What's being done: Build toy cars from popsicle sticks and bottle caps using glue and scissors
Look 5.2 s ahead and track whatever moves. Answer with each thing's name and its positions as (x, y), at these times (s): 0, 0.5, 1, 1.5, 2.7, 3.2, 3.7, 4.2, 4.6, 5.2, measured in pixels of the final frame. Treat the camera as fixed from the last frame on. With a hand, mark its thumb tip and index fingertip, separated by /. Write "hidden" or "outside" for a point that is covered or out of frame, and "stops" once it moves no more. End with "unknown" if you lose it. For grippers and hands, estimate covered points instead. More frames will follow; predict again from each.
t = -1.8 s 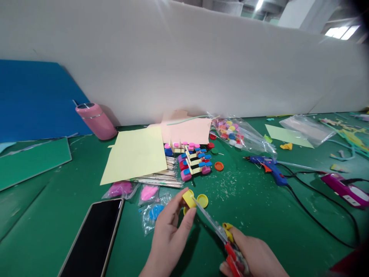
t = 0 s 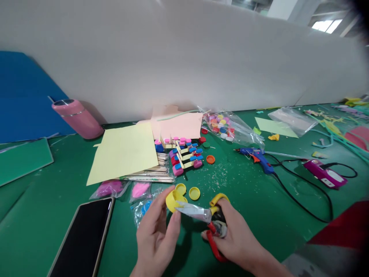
yellow bottle cap: (174, 201) (190, 202) (199, 202) (207, 202) (200, 202) (201, 201) (188, 195) (173, 193) (173, 195) (172, 196)
scissors with red and yellow handles: (209, 216) (216, 219) (214, 215) (217, 215) (217, 216) (216, 214) (211, 209) (209, 211) (209, 214) (209, 218)
left hand: (177, 213)/(173, 190) (189, 215)/(189, 188) (197, 222)/(201, 187) (201, 213)/(210, 184) (194, 215)/(203, 188) (195, 213)/(204, 186) (187, 209)/(190, 180) (177, 200)/(176, 185) (175, 201)/(180, 190) (176, 203)/(173, 190)
right hand: (208, 231)/(213, 215) (217, 225)/(220, 219) (209, 218)/(211, 209) (216, 226)/(214, 209) (232, 223)/(224, 211) (226, 232)/(223, 208) (212, 219)/(209, 203) (213, 233)/(211, 212) (212, 241)/(211, 222) (212, 245)/(215, 230)

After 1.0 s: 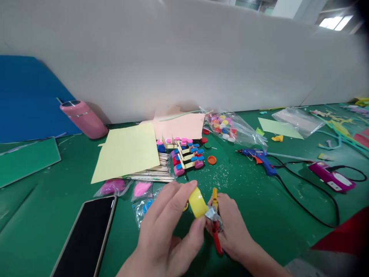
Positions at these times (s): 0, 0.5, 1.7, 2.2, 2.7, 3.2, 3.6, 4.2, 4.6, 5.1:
yellow bottle cap: (197, 202) (205, 203) (198, 203) (199, 201) (186, 195) (172, 193) (172, 195) (171, 196) (172, 197) (174, 198)
left hand: (195, 222)/(199, 188) (199, 213)/(208, 185) (192, 215)/(201, 189) (193, 214)/(201, 187) (185, 209)/(188, 181) (176, 200)/(176, 185) (174, 201)/(179, 190) (176, 203)/(173, 190) (177, 203)/(178, 190) (179, 206)/(180, 190)
right hand: (209, 219)/(210, 209) (215, 227)/(213, 210) (231, 224)/(223, 212) (225, 233)/(222, 209) (212, 220)/(208, 204) (212, 233)/(211, 212) (211, 242)/(211, 222) (211, 245)/(214, 230) (213, 243)/(217, 231) (212, 243)/(218, 231)

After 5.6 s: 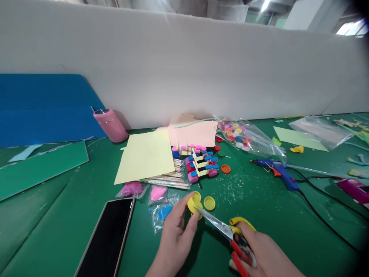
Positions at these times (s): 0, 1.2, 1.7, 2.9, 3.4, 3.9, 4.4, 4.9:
left hand: (196, 214)/(195, 195) (202, 214)/(201, 199) (203, 214)/(200, 199) (196, 210)/(200, 199) (197, 211)/(200, 198) (199, 212)/(199, 196) (201, 215)/(201, 198) (200, 215)/(202, 200)
right hand: (232, 262)/(238, 248) (233, 260)/(238, 248) (234, 264)/(238, 249) (237, 269)/(237, 243) (234, 262)/(239, 247) stops

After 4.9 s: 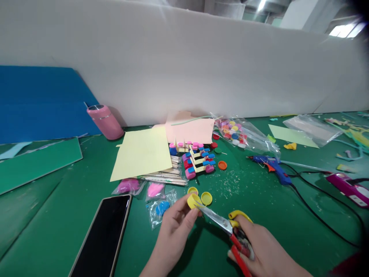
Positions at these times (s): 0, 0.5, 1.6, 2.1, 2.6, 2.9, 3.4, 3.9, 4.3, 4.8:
yellow bottle cap: (194, 202) (195, 203) (195, 203) (197, 203) (197, 204) (196, 202) (196, 203) (206, 191) (205, 189) (203, 192)
scissors with red and yellow handles: (229, 227) (230, 228) (230, 228) (231, 228) (231, 229) (230, 229) (230, 229) (237, 218) (235, 215) (234, 219)
left hand: (197, 209)/(199, 195) (200, 211)/(200, 198) (197, 211)/(197, 194) (197, 208)/(201, 201) (198, 209)/(201, 199) (197, 208)/(199, 197) (199, 210)/(198, 196) (209, 196)/(209, 185) (210, 195)/(208, 185) (208, 198)/(205, 187)
right hand: (230, 252)/(235, 238) (231, 253)/(238, 240) (231, 255)/(238, 243) (232, 254)/(239, 242) (233, 257)/(239, 243) (231, 255)/(239, 244) (231, 254)/(237, 242) (238, 241)/(243, 232) (238, 237)/(240, 225) (236, 241)/(241, 232)

